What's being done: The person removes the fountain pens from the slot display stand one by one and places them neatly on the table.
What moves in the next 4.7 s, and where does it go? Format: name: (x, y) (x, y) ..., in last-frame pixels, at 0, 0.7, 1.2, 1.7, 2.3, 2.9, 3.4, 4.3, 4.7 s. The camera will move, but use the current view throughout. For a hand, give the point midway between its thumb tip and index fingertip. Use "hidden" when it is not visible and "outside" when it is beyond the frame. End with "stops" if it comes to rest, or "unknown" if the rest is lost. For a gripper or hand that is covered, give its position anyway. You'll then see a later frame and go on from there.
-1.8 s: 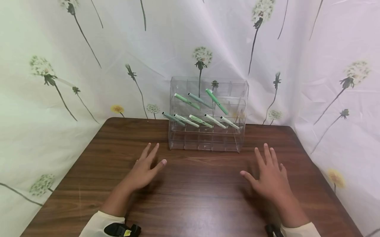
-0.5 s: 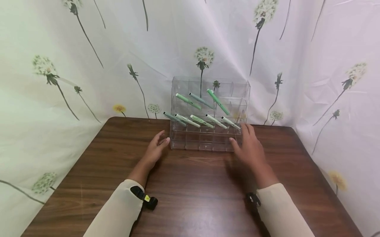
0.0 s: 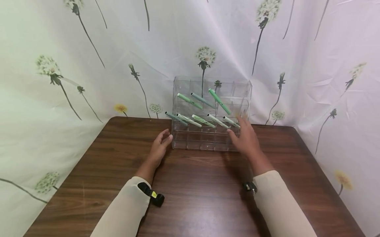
white fountain pen: (232, 122) (232, 122) (232, 123) (232, 123) (232, 122) (235, 117) (240, 111) (239, 126) (237, 141)
left hand: (163, 132) (164, 131) (165, 132) (166, 133) (169, 135) stops
right hand: (224, 122) (221, 120) (221, 122) (221, 121) (221, 120) (225, 116) (231, 110) (231, 122) (232, 129)

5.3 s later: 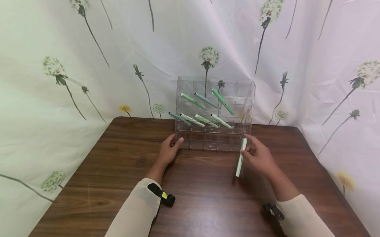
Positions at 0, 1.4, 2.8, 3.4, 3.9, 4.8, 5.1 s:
white fountain pen: (241, 157) (247, 172) (264, 173) stops
right hand: (235, 142) (237, 158) (252, 160) stops

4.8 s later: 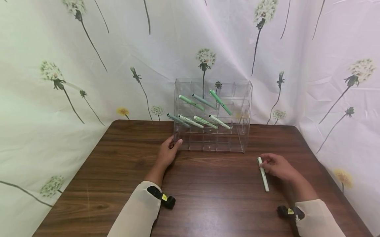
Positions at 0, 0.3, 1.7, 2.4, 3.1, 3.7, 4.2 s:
right hand: (252, 161) (253, 160) (240, 128) (220, 121) (210, 120) stops

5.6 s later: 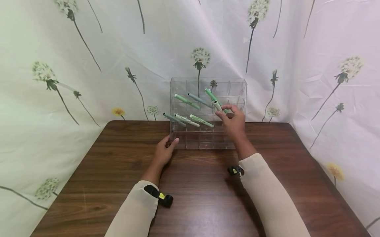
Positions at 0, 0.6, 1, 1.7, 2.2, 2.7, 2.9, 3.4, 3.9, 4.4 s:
white fountain pen: (220, 111) (218, 118) (219, 124) (223, 138) (234, 146) (242, 157) (243, 162) (242, 167) (243, 168) (244, 169)
right hand: (210, 111) (207, 112) (211, 108) (214, 125) (223, 131) (230, 144) (229, 149) (229, 155) (231, 156) (232, 158)

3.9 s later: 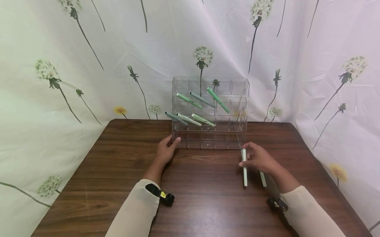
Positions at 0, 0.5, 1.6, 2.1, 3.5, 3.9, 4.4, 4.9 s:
right hand: (233, 156) (233, 158) (234, 160) (233, 160) (234, 155) (232, 149) (225, 140) (214, 129)

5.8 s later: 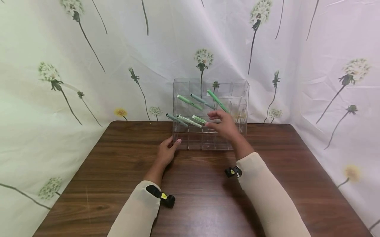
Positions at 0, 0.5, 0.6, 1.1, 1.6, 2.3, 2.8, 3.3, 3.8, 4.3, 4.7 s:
light green fountain pen: (202, 121) (202, 121) (202, 121) (202, 120) (202, 121) (205, 114) (206, 108) (209, 109) (208, 127) (214, 138) (218, 144)
right hand: (199, 120) (195, 120) (194, 120) (193, 122) (193, 122) (196, 114) (197, 109) (197, 109) (197, 115) (201, 125) (207, 132)

